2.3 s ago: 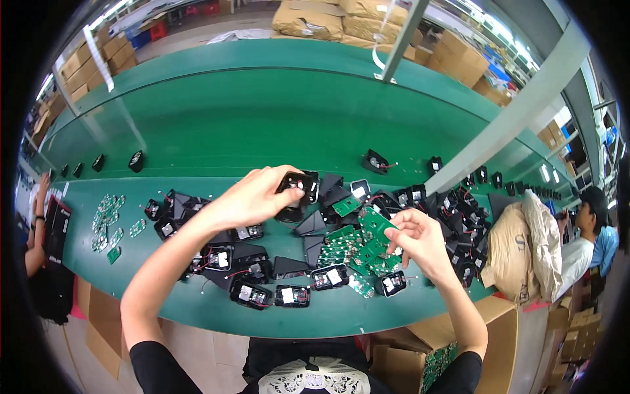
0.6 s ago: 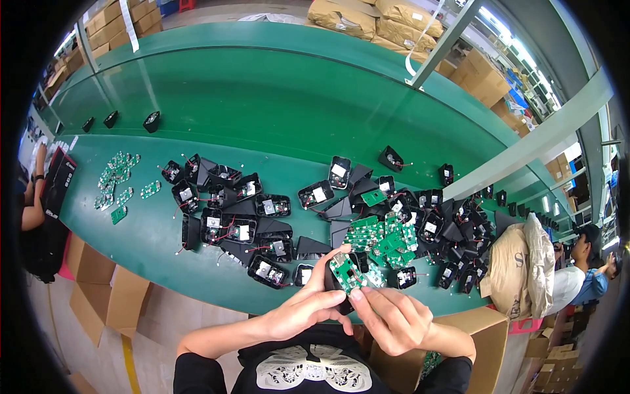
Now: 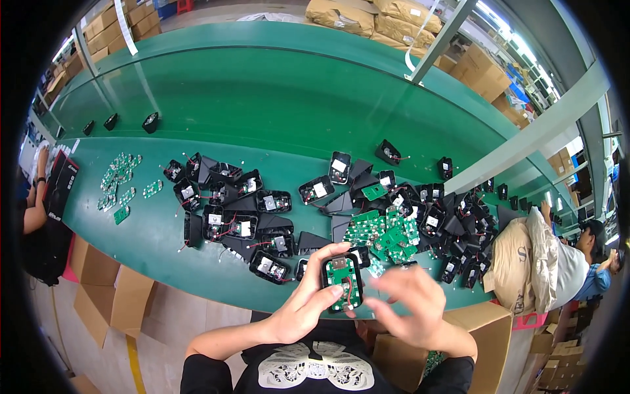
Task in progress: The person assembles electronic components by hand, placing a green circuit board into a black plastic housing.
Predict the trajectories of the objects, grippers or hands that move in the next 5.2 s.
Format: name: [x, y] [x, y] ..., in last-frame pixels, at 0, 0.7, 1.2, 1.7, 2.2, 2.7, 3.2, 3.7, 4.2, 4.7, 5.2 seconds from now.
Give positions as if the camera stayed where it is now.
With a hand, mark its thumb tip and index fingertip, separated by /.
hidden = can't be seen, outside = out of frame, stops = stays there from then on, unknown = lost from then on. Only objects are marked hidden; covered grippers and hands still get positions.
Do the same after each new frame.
black plastic housing: [342, 283] [337, 281] [342, 290] [329, 284] [334, 299] [338, 298] [337, 298] [316, 276] [322, 286] [327, 295] [323, 302]
green circuit board: [342, 284] [337, 279] [335, 282] [333, 286] [334, 297] [337, 296] [338, 298] [321, 276] [324, 287] [326, 296] [327, 305]
left hand: [341, 285]/[345, 246] [334, 283]/[343, 250] [335, 297]/[355, 261] [330, 294]/[336, 254] [335, 299]/[343, 262] [333, 311]/[347, 261] [343, 317]/[347, 266] [329, 284]/[318, 244] [329, 295]/[329, 256] [332, 307]/[326, 259] [334, 311]/[324, 270]
right hand: [365, 304]/[369, 278] [338, 291]/[345, 258] [346, 303]/[339, 304] [353, 305]/[347, 302] [352, 302]/[347, 295] [354, 303]/[355, 299] [357, 304]/[358, 299] [363, 276]/[361, 270] [347, 283]/[345, 273] [349, 305]/[334, 291] [345, 308]/[342, 298]

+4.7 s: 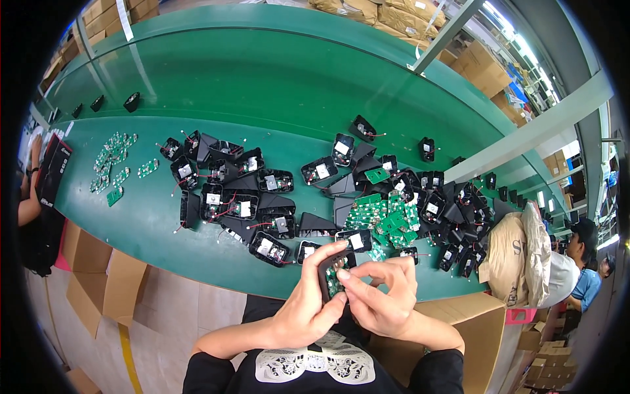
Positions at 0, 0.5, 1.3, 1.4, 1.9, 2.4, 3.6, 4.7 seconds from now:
black plastic housing: [337, 277] [334, 285] [252, 141] [207, 98] [154, 96] stops
green circuit board: [337, 278] [338, 288] [254, 143] [211, 100] [153, 94] stops
black plastic housing: [319, 170] [319, 170] [319, 170] [319, 170] [319, 170] [327, 174] [324, 280] [337, 282]
green circuit board: hidden hidden hidden hidden hidden hidden [366, 276] [353, 296]
left hand: [338, 290]/[334, 239] [340, 295]/[334, 251] [252, 133]/[248, 121] [206, 91]/[210, 87] [143, 93]/[140, 82] [313, 176]/[327, 178] [324, 283]/[332, 247] [329, 289]/[348, 250]
right hand: [354, 289]/[342, 273] [351, 292]/[351, 281] [402, 240]/[399, 225] [388, 238]/[385, 227] [391, 215]/[389, 204] [372, 238]/[358, 221] [384, 268]/[373, 250] [372, 284]/[362, 267]

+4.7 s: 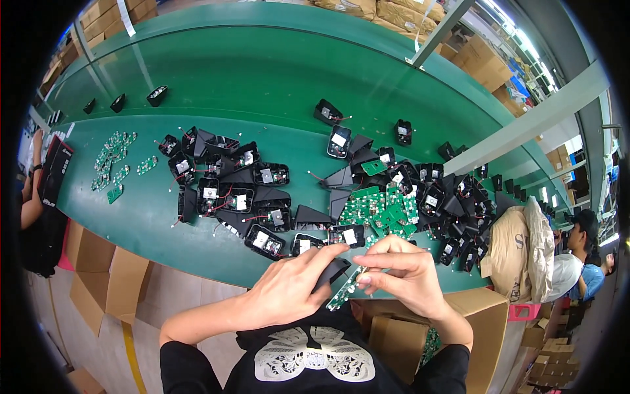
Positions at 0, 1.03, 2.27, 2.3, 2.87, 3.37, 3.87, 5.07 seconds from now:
black plastic housing: [331, 275] [328, 291] [340, 285] [339, 282] [331, 262] [330, 258] [335, 272] [342, 272]
green circuit board: [346, 289] [333, 297] [340, 283] [339, 281] hidden hidden [338, 273] [345, 272]
left hand: [324, 282]/[343, 242] [336, 321]/[342, 264] [335, 294]/[343, 263] [335, 292]/[342, 262] [325, 272]/[339, 237] [326, 274]/[334, 231] [336, 292]/[336, 242] [344, 294]/[340, 242]
right hand: [367, 277]/[355, 258] [352, 291]/[355, 274] [348, 289]/[353, 256] [348, 291]/[352, 257] [345, 289]/[346, 270] [347, 288]/[338, 286] [351, 286]/[350, 277] [354, 287]/[358, 276]

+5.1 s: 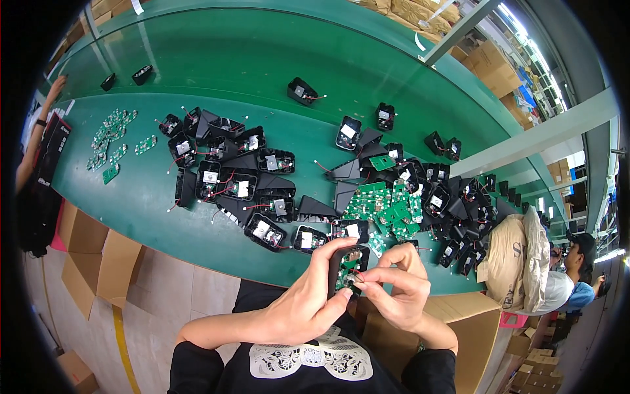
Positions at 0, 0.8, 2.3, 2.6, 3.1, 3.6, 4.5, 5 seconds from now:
black plastic housing: [348, 270] [345, 275] [336, 263] [334, 263] [337, 267] [340, 272] [331, 267] [324, 259]
green circuit board: [349, 270] hidden [340, 261] [338, 263] hidden hidden [332, 266] [329, 264]
left hand: [347, 293]/[346, 238] [339, 284]/[348, 245] [331, 286]/[336, 228] [334, 283]/[335, 228] [336, 283]/[339, 233] [339, 288]/[344, 236] [326, 285]/[328, 233] [327, 276]/[323, 233]
right hand: [356, 285]/[362, 275] [350, 277]/[349, 271] [349, 272]/[348, 261] [343, 277]/[349, 264] [347, 275]/[351, 268] [350, 276]/[355, 272] [351, 276]/[346, 266] [336, 266]/[340, 257]

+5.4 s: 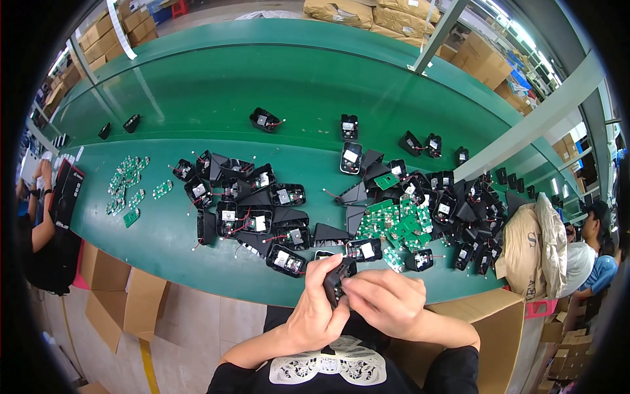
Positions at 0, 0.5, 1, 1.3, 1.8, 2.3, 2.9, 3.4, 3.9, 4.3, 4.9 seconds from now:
black plastic housing: [340, 281] [333, 274] [331, 277] [332, 279] [329, 277] [324, 279] [304, 257] [171, 131] [157, 126] stops
green circuit board: [343, 283] [333, 273] [333, 276] [334, 279] [329, 280] [323, 280] [303, 256] [172, 128] [156, 124] stops
black plastic housing: [265, 120] [265, 120] [265, 120] [265, 120] [265, 120] [265, 120] [265, 120] [265, 120] [265, 120] [318, 65] [455, 127]
black plastic housing: [349, 128] [349, 128] [349, 128] [349, 128] [349, 128] [349, 128] [349, 128] [349, 128] [350, 93] [436, 129] [537, 177]
black plastic housing: [411, 144] [411, 144] [411, 144] [411, 144] [411, 144] [411, 144] [411, 144] [411, 144] [411, 144] [411, 144] [442, 134]
black plastic housing: [433, 145] [433, 145] [433, 145] [433, 145] [433, 145] [433, 145] [433, 145] [433, 145] [433, 145] [430, 120] [511, 178]
left hand: [344, 297]/[335, 255] [338, 297]/[325, 246] [337, 292]/[321, 251] [335, 291]/[319, 249] [337, 292]/[326, 263] [332, 294]/[318, 257] [305, 251]/[302, 211] [166, 125]/[166, 126] [230, 128]/[242, 97] [273, 114]/[280, 101] [369, 144]/[379, 133]
right hand: [353, 289]/[353, 278] [345, 282]/[350, 272] [349, 284]/[343, 274] [352, 287]/[342, 277] [344, 286]/[348, 276] [350, 297]/[336, 282] [379, 271]/[358, 258] [375, 151]/[386, 124] [334, 126]/[333, 115] [403, 159]/[410, 126] [479, 205]/[483, 172]

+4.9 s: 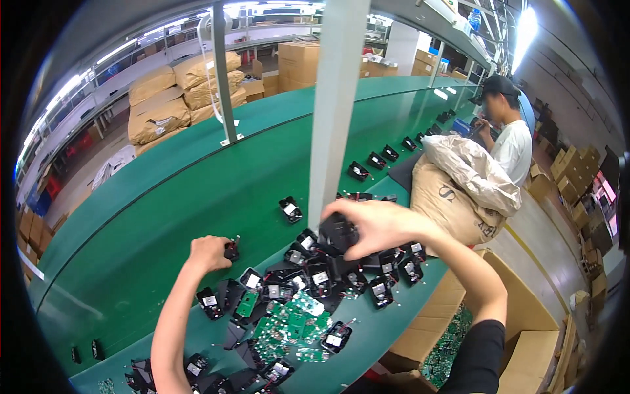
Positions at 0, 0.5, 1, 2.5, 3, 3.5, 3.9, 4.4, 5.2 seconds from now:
black plastic housing: [225, 247] [371, 205] [367, 207] hidden hidden hidden hidden hidden hidden
black plastic housing: [340, 238] [419, 199] hidden hidden hidden hidden hidden hidden hidden
black plastic housing: [231, 252] [395, 211] [388, 214] hidden hidden hidden hidden hidden hidden
black plastic housing: [336, 229] [413, 196] hidden hidden hidden hidden hidden hidden hidden
black plastic housing: [289, 209] [289, 209] [289, 209] [316, 380] outside [287, 390] outside outside outside
green circuit board: hidden hidden hidden hidden [306, 320] [302, 385] outside outside outside
left hand: [226, 263]/[229, 242] [372, 227]/[377, 204] [368, 227]/[361, 189] outside/[296, 368] outside/[267, 389] outside/[265, 380] outside/[273, 388] outside/[271, 389] outside/[271, 390]
right hand: [350, 248]/[330, 210] [401, 209]/[405, 184] [400, 197]/[403, 189] [372, 249]/[367, 237] [310, 317]/[295, 310] [305, 379]/[301, 384] outside outside outside

